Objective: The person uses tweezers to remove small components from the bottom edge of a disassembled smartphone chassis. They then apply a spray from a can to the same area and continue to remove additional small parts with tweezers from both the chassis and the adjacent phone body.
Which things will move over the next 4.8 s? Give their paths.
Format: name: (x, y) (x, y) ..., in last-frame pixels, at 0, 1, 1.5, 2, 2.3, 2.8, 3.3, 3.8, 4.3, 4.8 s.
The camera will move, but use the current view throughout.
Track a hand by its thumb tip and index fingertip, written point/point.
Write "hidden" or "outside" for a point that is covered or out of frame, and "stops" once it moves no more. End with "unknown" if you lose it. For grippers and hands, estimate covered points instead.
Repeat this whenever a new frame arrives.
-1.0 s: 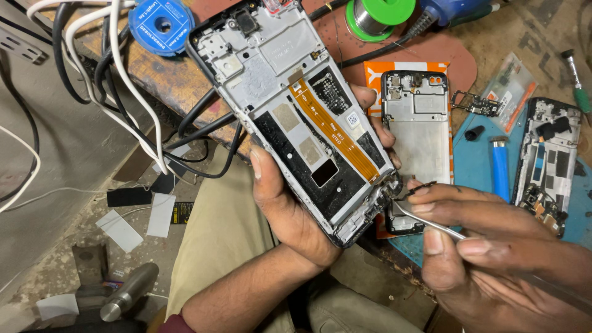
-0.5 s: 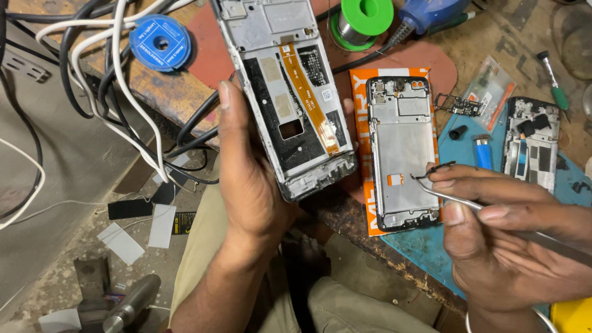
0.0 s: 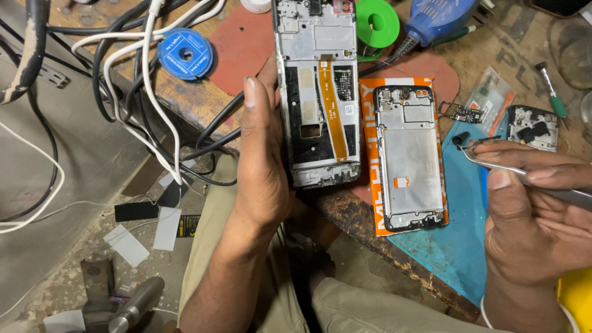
phone chassis with orange ribbon cable: (317, 89) (338, 88) (338, 97) stops
curved metal tweezers: (536, 181) (536, 204) (507, 240) (490, 267) (484, 273) (550, 253) (520, 207) (549, 222) (559, 254) (561, 205)
small black and amber flex cable: (476, 142) (455, 158) (472, 169) (467, 186) (456, 192) (438, 228) (427, 230) (435, 228) (465, 210) (462, 206)
left hand: (247, 84)/(300, 45) (355, 95)/(321, 56) (447, 189)/(444, 156) (444, 204)/(453, 177) (441, 207)/(451, 181) (415, 230)/(427, 208) (402, 243)/(422, 225) (414, 208)/(426, 178) (444, 230)/(450, 205) (445, 223)/(447, 205)
right hand: (502, 180)/(530, 184) (480, 185)/(512, 185) (442, 219)/(489, 210) (434, 243)/(474, 238) (432, 248)/(469, 245) (476, 227)/(523, 213) (483, 219)/(500, 201) (505, 223)/(539, 219) (512, 232)/(564, 229) (515, 219)/(540, 211)

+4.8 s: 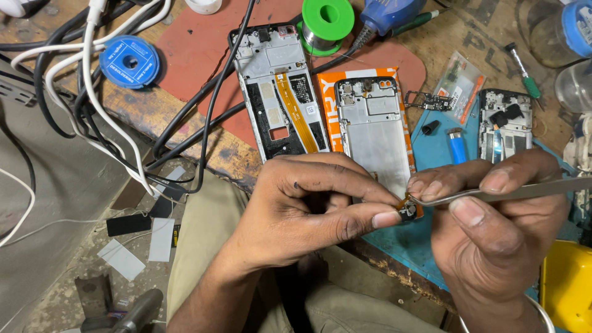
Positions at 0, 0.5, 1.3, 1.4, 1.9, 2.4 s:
curved metal tweezers: (507, 192) (499, 197) (505, 183) (508, 182) (523, 193) (523, 199)
small black and amber flex cable: (405, 201) (401, 201) (407, 193) (431, 188) (415, 199) (409, 194)
left hand: (381, 221)/(384, 202) (379, 223)/(386, 186) (370, 228)/(377, 188) (372, 230)/(380, 185) (370, 237)/(373, 213) (369, 216)/(367, 211)
right hand: (464, 210)/(488, 200) (462, 209)/(487, 202) (477, 202)/(497, 195) (483, 199)/(503, 194) (487, 201)/(516, 199) (487, 206)/(518, 204)

